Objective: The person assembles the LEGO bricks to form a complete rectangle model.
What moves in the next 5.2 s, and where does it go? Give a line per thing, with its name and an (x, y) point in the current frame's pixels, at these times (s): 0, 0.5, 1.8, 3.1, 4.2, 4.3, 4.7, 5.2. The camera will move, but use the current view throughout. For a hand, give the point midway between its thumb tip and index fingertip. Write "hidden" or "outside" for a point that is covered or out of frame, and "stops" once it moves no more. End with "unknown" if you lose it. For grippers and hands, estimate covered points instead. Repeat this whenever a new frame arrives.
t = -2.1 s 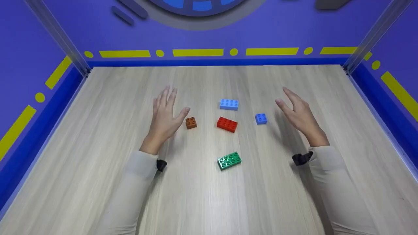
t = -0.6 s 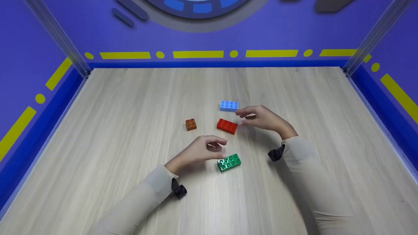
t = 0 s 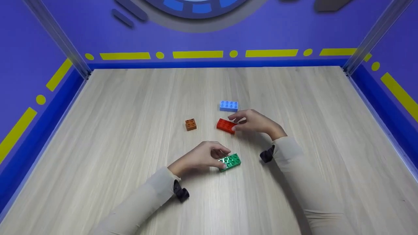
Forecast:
green 2x4 brick: (229, 162) (229, 162) (225, 157) (221, 147) (220, 142) stops
red 2x4 brick: (227, 126) (227, 126) (231, 130) (237, 134) (240, 137) stops
left hand: (231, 162) (231, 164) (226, 158) (221, 147) (219, 144) (219, 143) stops
right hand: (233, 127) (231, 129) (235, 133) (242, 137) (245, 139) stops

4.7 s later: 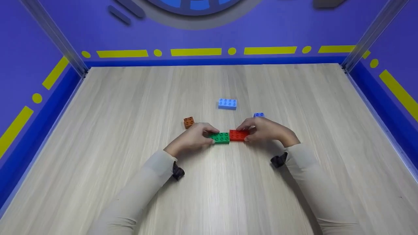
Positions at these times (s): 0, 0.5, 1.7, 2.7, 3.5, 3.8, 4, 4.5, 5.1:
right hand: (244, 138) (245, 139) (243, 140) (238, 116) (233, 106) (232, 107) (232, 107) (232, 111) (233, 113)

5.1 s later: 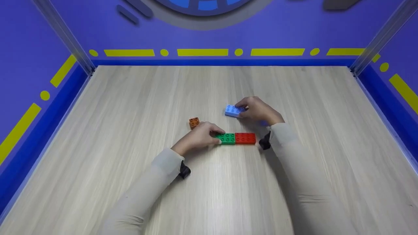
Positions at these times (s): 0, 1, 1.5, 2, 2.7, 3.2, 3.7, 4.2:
light blue 2x4 brick: (234, 112) (236, 117) (238, 122) (239, 127) (238, 132) (236, 134) stops
right hand: (239, 114) (242, 120) (245, 125) (245, 130) (242, 135) (242, 136) stops

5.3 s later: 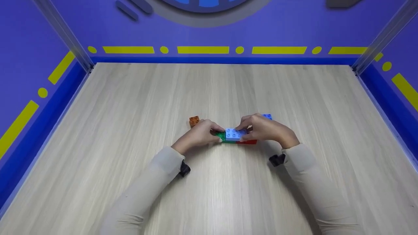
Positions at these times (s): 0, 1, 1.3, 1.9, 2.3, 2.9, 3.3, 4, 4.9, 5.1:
orange-brown 2x2 brick: (194, 121) (194, 121) (194, 121) (195, 121) (194, 121) (196, 122) (199, 122) (207, 124) (216, 127) (218, 129)
left hand: (225, 138) (219, 127) (209, 123) (201, 123) (200, 125) (201, 124) (204, 124) (212, 127) (221, 131) (223, 132)

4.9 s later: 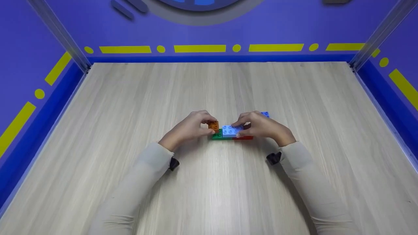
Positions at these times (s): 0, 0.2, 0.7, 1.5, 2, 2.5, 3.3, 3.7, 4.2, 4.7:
right hand: (237, 134) (237, 134) (237, 133) (237, 134) (237, 134) (237, 134) (237, 133) (236, 134) (239, 132) (249, 125)

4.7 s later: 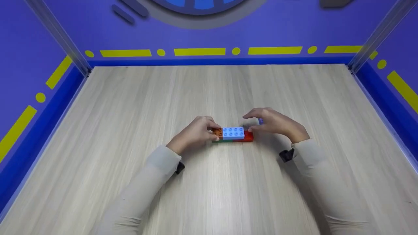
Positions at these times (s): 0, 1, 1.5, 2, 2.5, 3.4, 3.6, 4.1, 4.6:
right hand: (249, 127) (264, 123) (266, 122) stops

